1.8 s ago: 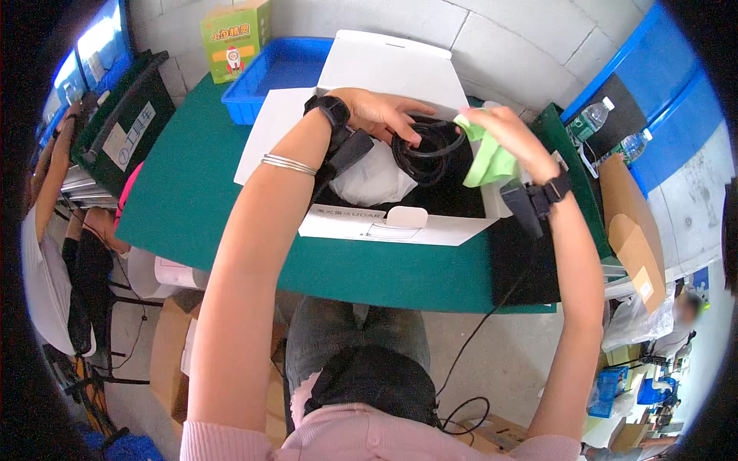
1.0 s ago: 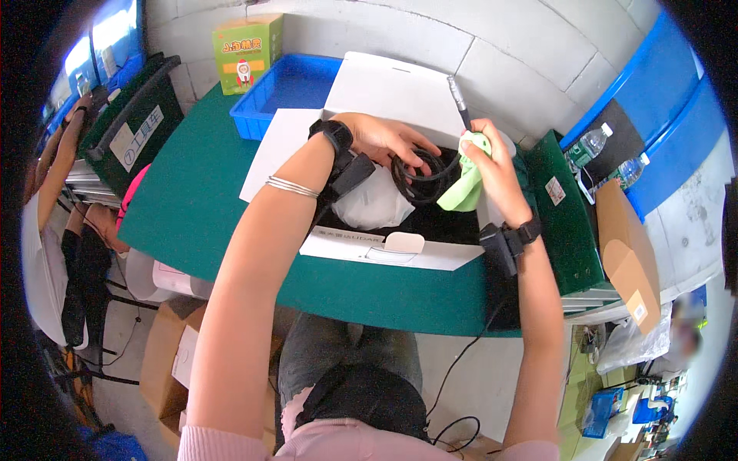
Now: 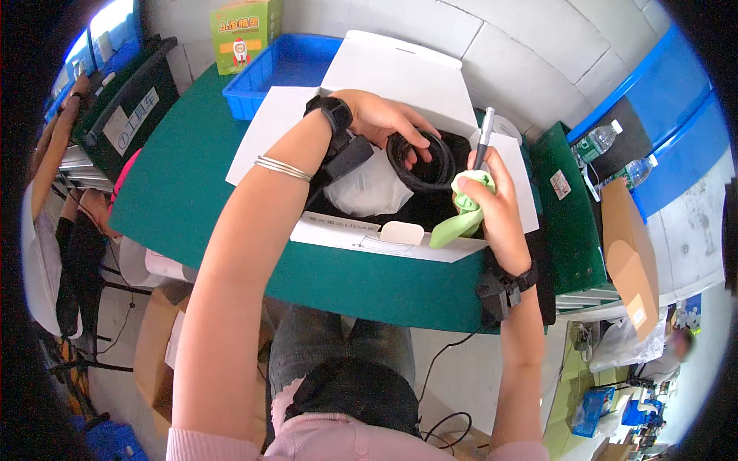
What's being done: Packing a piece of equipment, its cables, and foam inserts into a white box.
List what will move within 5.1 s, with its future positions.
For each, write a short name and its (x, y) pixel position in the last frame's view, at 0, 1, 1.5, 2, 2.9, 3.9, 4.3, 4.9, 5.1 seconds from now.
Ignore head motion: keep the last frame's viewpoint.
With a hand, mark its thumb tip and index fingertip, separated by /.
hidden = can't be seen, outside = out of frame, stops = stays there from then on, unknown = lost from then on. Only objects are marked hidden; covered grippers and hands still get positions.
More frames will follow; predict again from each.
coiled black cable with silver connector: (421, 161) (418, 163) (420, 164) (420, 162) (421, 160) (421, 159) (428, 165) (439, 180) (444, 191)
light green cloth: (466, 207) (464, 207) (465, 208) (464, 210) (459, 219) (453, 206) (454, 210) (476, 189) (472, 179)
left hand: (428, 147)/(437, 143) (429, 147)/(437, 144) (430, 147)/(436, 142) (431, 145)/(436, 142) (430, 146)/(436, 143) (439, 108)/(434, 149) (446, 93)/(444, 143) (444, 97)/(438, 153) (439, 99)/(433, 149)
right hand: (460, 178)/(468, 166) (455, 184)/(458, 167) (468, 167)/(464, 182) (458, 180)/(459, 173) (465, 189)/(460, 191) (453, 170)/(455, 145) (443, 174)/(458, 156) (442, 177)/(449, 162) (452, 181)/(452, 164)

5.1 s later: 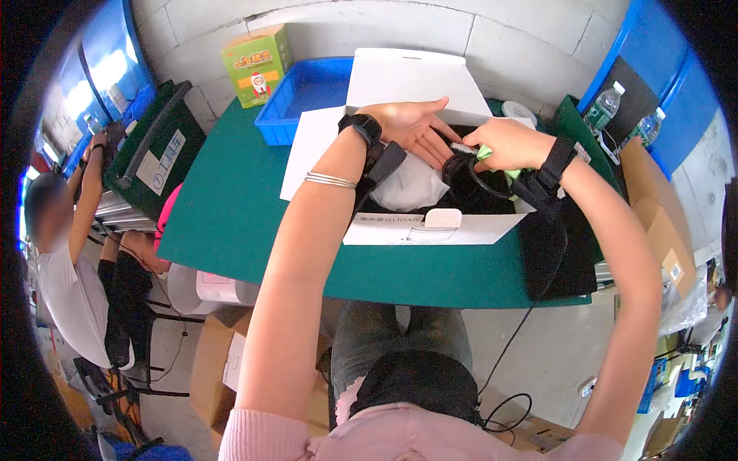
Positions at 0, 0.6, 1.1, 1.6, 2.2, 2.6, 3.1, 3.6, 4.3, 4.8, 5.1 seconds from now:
light green cloth: (496, 165) (477, 163) (498, 174) (516, 178) (504, 188) (503, 162) (494, 171) (514, 183) (501, 181) (502, 176) (522, 192)
left hand: (452, 98)/(456, 144) (450, 104)/(454, 137) (443, 100)/(448, 129) (444, 101)/(448, 129) (447, 102)/(449, 130) (446, 102)/(448, 130) (446, 103)/(448, 129) (450, 106)/(450, 133) (460, 152)/(466, 171) (454, 170)/(467, 179) (455, 162)/(468, 171)
right hand: (478, 169)/(475, 154) (472, 178)/(462, 167) (482, 178)/(472, 154) (501, 184)/(506, 174) (481, 177)/(488, 166) (483, 168)/(488, 156) (480, 171)/(479, 160) (494, 163)/(498, 155) (494, 152)/(507, 143) (495, 142)/(510, 136) (501, 173)/(510, 158)

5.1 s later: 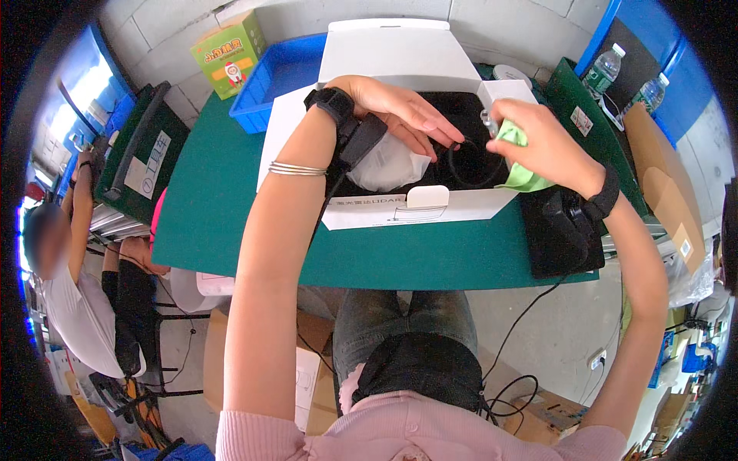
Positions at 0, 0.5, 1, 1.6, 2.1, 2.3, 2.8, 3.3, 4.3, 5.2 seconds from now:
coiled black cable with silver connector: (474, 160) (464, 159) (460, 156) (466, 160) (461, 163) (461, 162) (463, 156) (459, 159) (457, 163) (453, 163)
light green cloth: (519, 161) (493, 158) (480, 152) (492, 160) (488, 164) (485, 164) (497, 163) (485, 160) (491, 171) (489, 169)
left hand: (439, 133)/(457, 141) (441, 129)/(459, 135) (445, 107)/(449, 129) (445, 109)/(443, 137) (444, 105)/(443, 136) (445, 112)/(444, 141) (446, 112)/(448, 138) (449, 109)/(444, 125) stops
right hand: (494, 142)/(503, 124) (459, 182)/(475, 136) (458, 179)/(461, 125) (459, 150)/(462, 137) (461, 161)/(470, 144) (459, 159)/(467, 139) (471, 146)/(482, 135) (464, 142)/(467, 119) (463, 154)/(470, 140) (459, 158)/(464, 140)

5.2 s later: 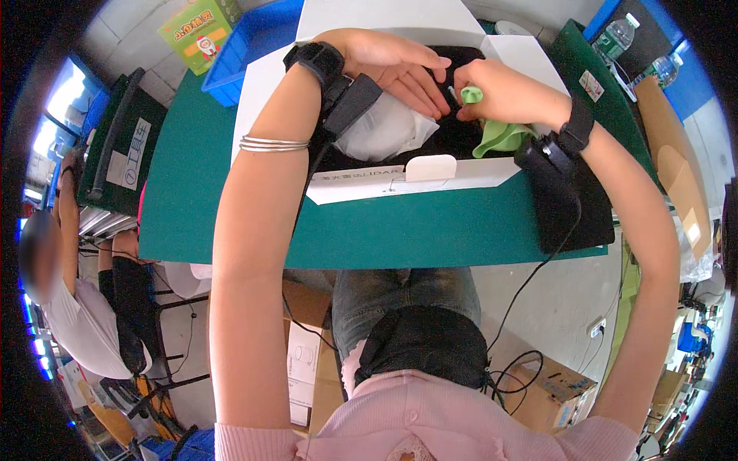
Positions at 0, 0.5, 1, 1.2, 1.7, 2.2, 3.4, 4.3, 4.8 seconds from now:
light green cloth: (495, 131) (480, 126) (510, 132) (521, 138) (508, 137) (651, 197) (646, 263) (556, 40) (504, 34)
black foam sheet: (574, 199) (574, 199) (574, 199) (574, 199) (574, 199) (574, 199) (602, 176) outside (397, 66)
left hand: (450, 61)/(439, 87) (449, 60)/(439, 87) (444, 60)/(438, 85) (445, 61)/(444, 84) (447, 73)/(452, 91) (442, 74)/(449, 91) (445, 75)/(455, 89) (315, 13)/(315, 10) (366, 5)/outside
right hand: (461, 119)/(466, 99) (460, 113)/(459, 90) (476, 114)/(469, 107) (481, 112)/(472, 103) (481, 124)/(465, 109) (641, 158)/(639, 149) (659, 236)/(661, 241) (542, 1)/outside (478, 16)/(467, 8)

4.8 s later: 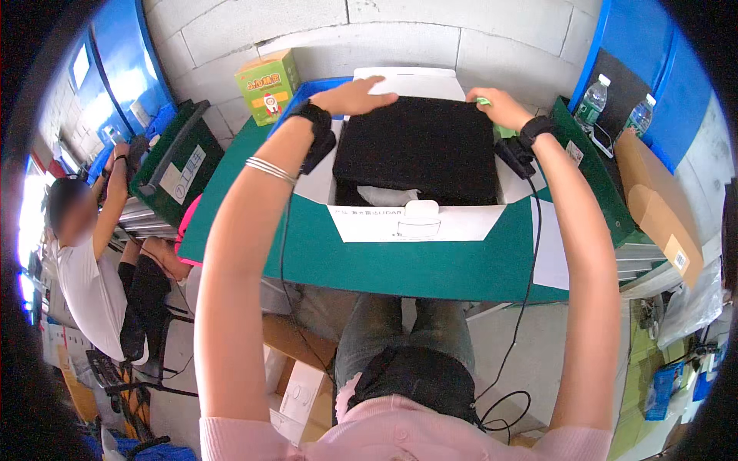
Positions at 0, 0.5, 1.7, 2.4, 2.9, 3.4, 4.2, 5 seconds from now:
light green cloth: (496, 119) (480, 109) (451, 120) (453, 119) (595, 209) (591, 312) (592, 160) (511, 154)
black foam sheet: (416, 148) (419, 152) (407, 169) (411, 170) (431, 179) (347, 176) stops
white paper sheet: (550, 244) (550, 244) (550, 244) (550, 244) (550, 244) (565, 253) (550, 76) (441, 172)
left hand: (393, 98)/(376, 80) (414, 137)/(396, 98) unknown
right hand: (476, 106)/(468, 99) (480, 113)/(464, 107) (445, 121)/(442, 123) (443, 116)/(441, 116) (584, 172)/(579, 169) (586, 283)/(595, 281) (599, 103)/(607, 98) (476, 132)/(468, 129)

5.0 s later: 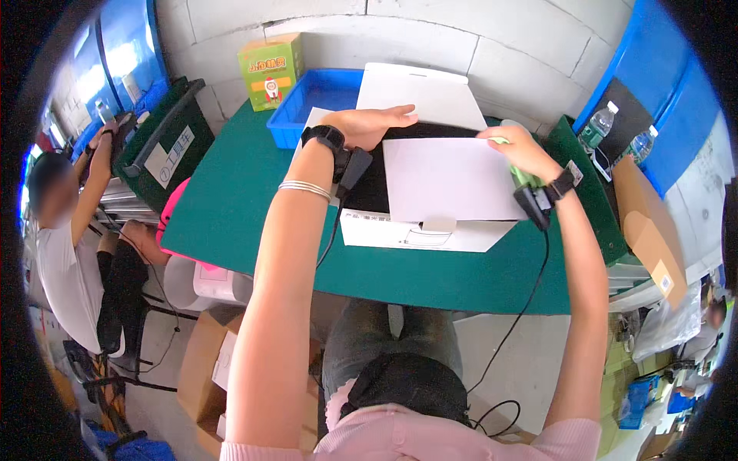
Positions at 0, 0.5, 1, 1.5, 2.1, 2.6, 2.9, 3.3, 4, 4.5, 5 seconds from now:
light green cloth: (519, 169) (523, 171) (521, 213) (506, 209) (562, 209) (534, 202) (530, 205) (519, 200) (521, 195) (517, 182) (514, 182)
left hand: (414, 114)/(408, 112) (415, 128)/(415, 120) (426, 164)/(420, 128) (424, 165)/(422, 128) (428, 166)/(432, 139) (423, 154)/(429, 135) (417, 138)/(425, 128) (409, 130)/(416, 117) (283, 139)/(291, 130) (364, 158)/(360, 132) (372, 172)/(372, 142)
right hand: (488, 143)/(479, 139) (503, 129)/(494, 113) (532, 208)/(512, 185) (518, 209)/(494, 179) (564, 176)/(552, 169) (515, 193)/(532, 156) (513, 195)/(526, 163) (505, 195)/(510, 167) (501, 191)/(494, 178) (494, 177)/(492, 168) (491, 167)/(501, 137)

